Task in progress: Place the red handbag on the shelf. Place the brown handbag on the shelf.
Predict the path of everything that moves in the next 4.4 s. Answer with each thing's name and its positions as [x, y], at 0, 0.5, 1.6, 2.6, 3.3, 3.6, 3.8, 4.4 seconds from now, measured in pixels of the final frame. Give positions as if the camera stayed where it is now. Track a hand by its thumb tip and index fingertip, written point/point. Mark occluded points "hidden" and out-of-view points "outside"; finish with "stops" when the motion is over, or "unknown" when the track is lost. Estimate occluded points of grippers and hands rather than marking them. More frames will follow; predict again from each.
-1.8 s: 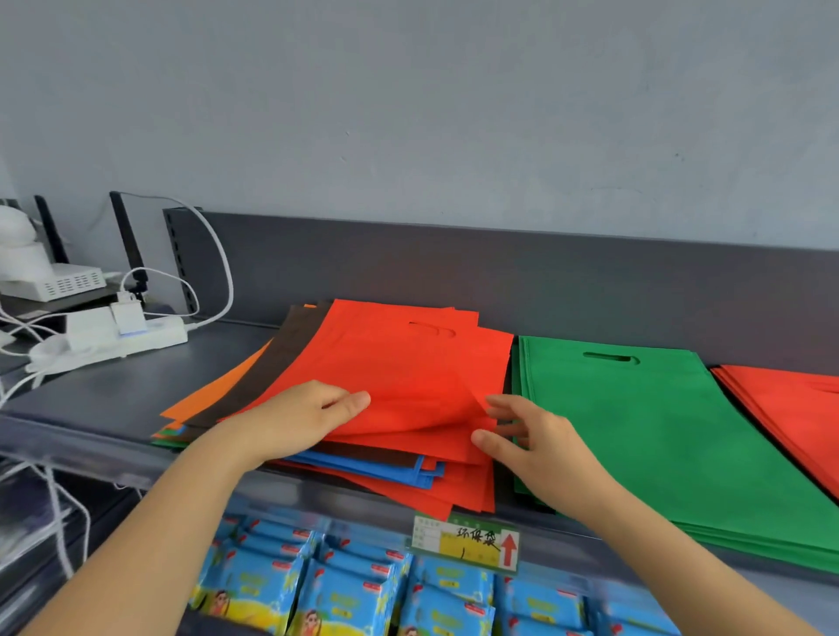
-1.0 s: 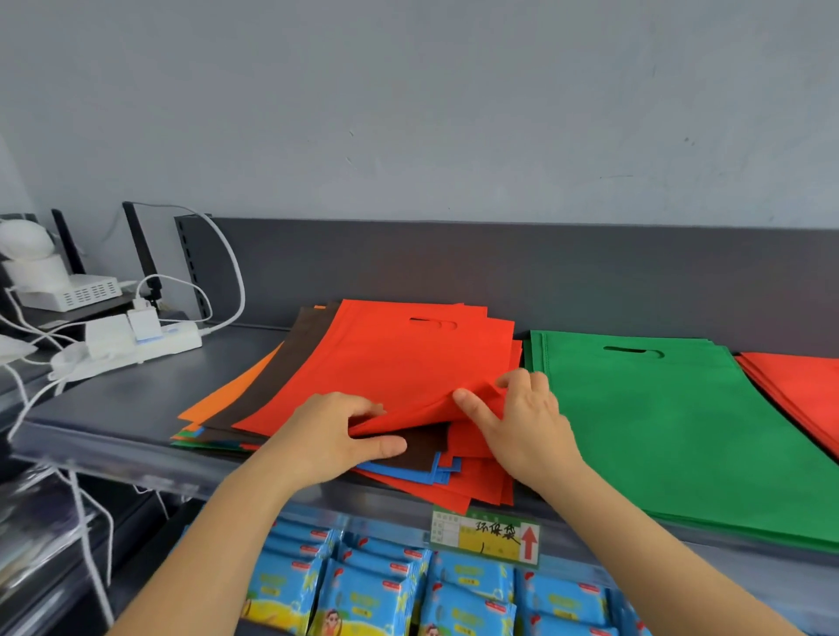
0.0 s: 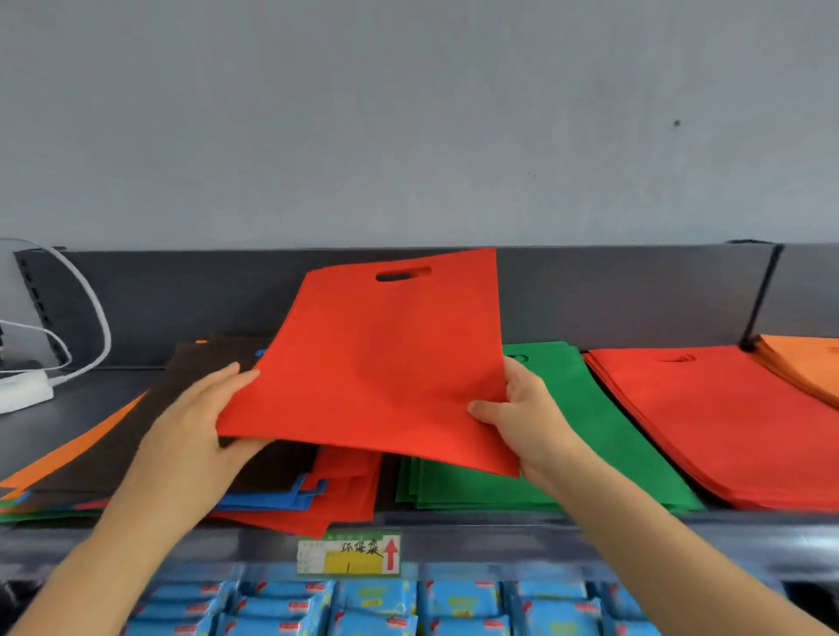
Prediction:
red non-woven handbags: [387, 361] [581, 396] [657, 381] stops
brown non-woven handbags: [164, 400] [164, 400] [164, 400] [164, 400] [254, 396] [254, 399] [273, 400] [460, 346]
left hand: [265, 448]/[261, 379] [604, 484]/[637, 433] [702, 485]/[650, 449] [233, 476]/[236, 446] [191, 414]/[199, 434] [216, 452]/[219, 453] [187, 484]/[227, 436] [374, 393]/[369, 346]
right hand: [472, 412]/[460, 370] [817, 437]/[824, 398] [766, 468]/[729, 430] [308, 462]/[314, 418] [317, 389]/[316, 410] [278, 407]/[286, 405] [301, 434]/[300, 410] [589, 406]/[586, 367]

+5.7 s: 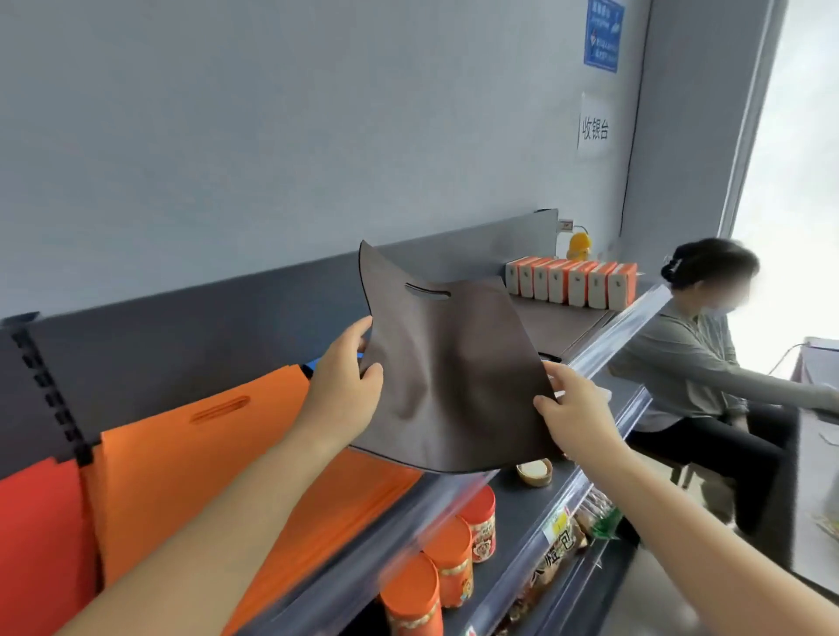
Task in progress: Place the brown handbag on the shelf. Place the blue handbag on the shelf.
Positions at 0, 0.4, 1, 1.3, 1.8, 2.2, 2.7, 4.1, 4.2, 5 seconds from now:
brown non-woven handbags: [452, 374] [484, 334] [521, 327] [514, 324] stops
left hand: [372, 359]/[369, 312] [426, 333]/[413, 305] [513, 331]/[498, 324] [511, 340]/[501, 336] [387, 407]/[377, 393] outside unknown
right hand: [542, 398]/[524, 359] [560, 328]/[547, 310] [576, 303]/[564, 291] [571, 306]/[556, 294] [439, 376]/[417, 361] [103, 635]/[74, 583] unknown

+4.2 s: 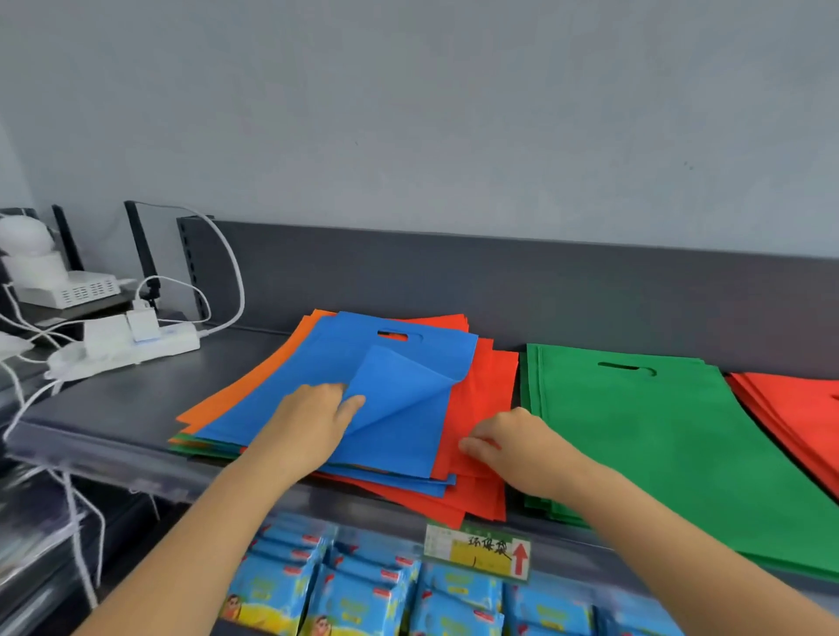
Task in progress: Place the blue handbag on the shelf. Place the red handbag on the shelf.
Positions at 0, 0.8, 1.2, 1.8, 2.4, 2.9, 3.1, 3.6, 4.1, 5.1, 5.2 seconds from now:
blue non-woven handbags: [361, 387] [319, 385] [316, 379] [493, 391] outside outside outside outside outside outside outside
left hand: [364, 390]/[335, 417] [320, 388]/[283, 424] [327, 403]/[307, 427] [457, 410]/[427, 355] outside outside outside outside outside outside outside
right hand: [459, 438]/[488, 464] [392, 435]/[395, 433] [433, 355]/[442, 376] [568, 408]/[552, 378] outside outside outside outside outside outside outside

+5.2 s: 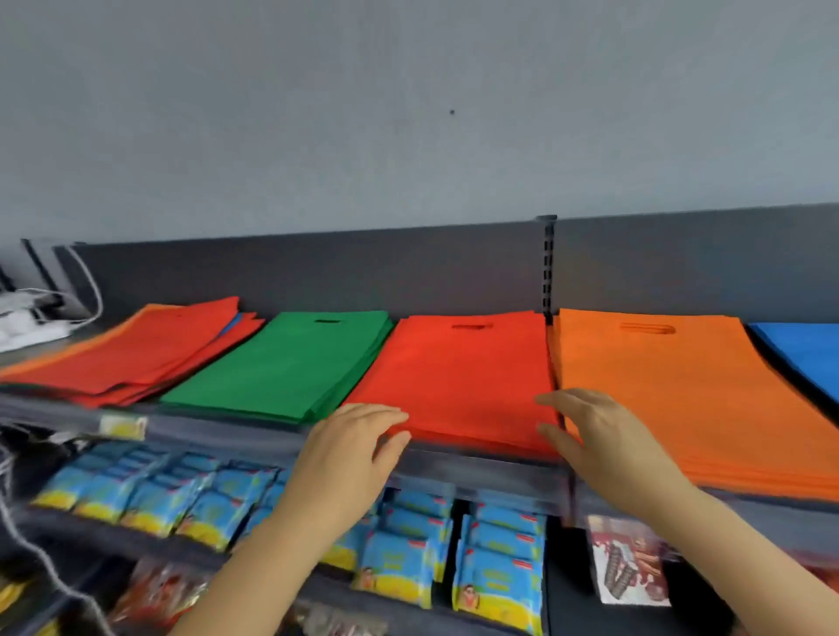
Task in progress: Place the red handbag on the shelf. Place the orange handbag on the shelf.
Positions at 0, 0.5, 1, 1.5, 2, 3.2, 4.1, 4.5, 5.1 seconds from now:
red non-woven handbags: [131, 346] [131, 346] [131, 346] [131, 346] [83, 334] [199, 346] [442, 353] [477, 362] [477, 362]
left hand: [412, 427]/[411, 405] [88, 474]/[105, 442] [38, 409]/[48, 387] [83, 391]/[105, 357] [76, 347]/[75, 363] [100, 345]/[100, 333] [316, 352]/[335, 311] [383, 393]/[399, 388] [172, 346]/[186, 336]
right hand: [537, 423]/[531, 390] [217, 439]/[225, 408] [111, 388]/[116, 364] [132, 381]/[147, 372] [133, 344]/[133, 343] [164, 359]/[162, 328] [480, 373]/[497, 328] [532, 403]/[527, 370] [269, 364]/[265, 351]

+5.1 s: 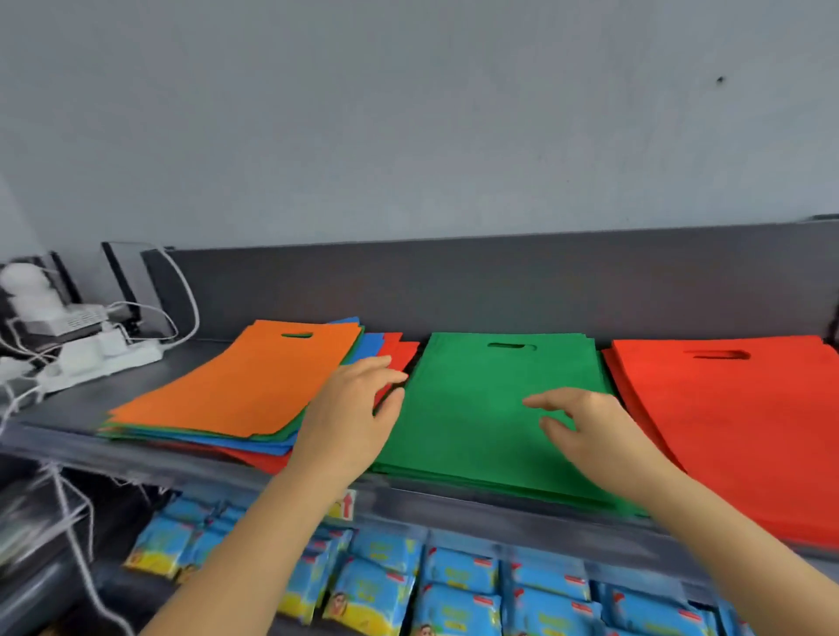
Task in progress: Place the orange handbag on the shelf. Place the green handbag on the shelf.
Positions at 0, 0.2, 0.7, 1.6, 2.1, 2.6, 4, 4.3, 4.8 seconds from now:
orange non-woven handbags: [249, 378] [249, 378] [294, 383] [289, 363] [361, 350] [641, 370] outside outside outside
left hand: [398, 389]/[406, 374] [290, 390]/[293, 373] [187, 417]/[227, 403] [201, 380]/[193, 400] [216, 380]/[240, 357] [514, 421]/[528, 378] outside outside outside/[823, 456]
right hand: [543, 417]/[521, 396] [398, 404]/[384, 389] [236, 437]/[262, 390] [281, 355]/[280, 389] [362, 398]/[350, 369] [790, 484]/[775, 438] outside outside outside

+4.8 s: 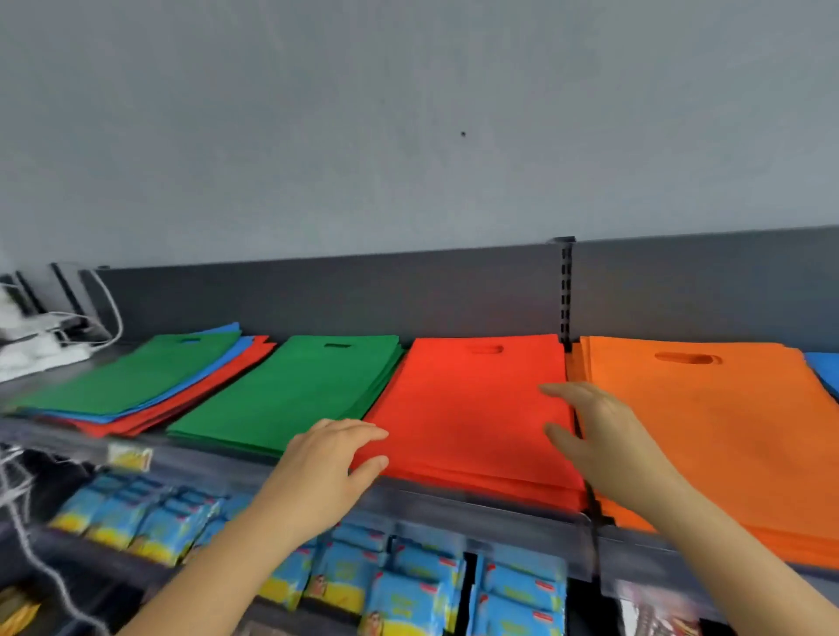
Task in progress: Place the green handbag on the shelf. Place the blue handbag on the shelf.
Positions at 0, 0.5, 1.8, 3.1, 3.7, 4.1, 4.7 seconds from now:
green non-woven handbags: [138, 371] [138, 371] [138, 371] [176, 354] [302, 389] stops
left hand: [392, 450]/[396, 417] [66, 470]/[87, 437] [53, 412]/[111, 388] [84, 414]/[106, 381] [216, 423]/[246, 406] [191, 415]/[220, 401] [47, 408]/[104, 390]
right hand: [547, 424]/[536, 380] [215, 444]/[220, 408] [110, 424]/[157, 379] [153, 378]/[156, 354] [306, 405]/[335, 372] [250, 415]/[266, 404] [92, 430]/[119, 389]

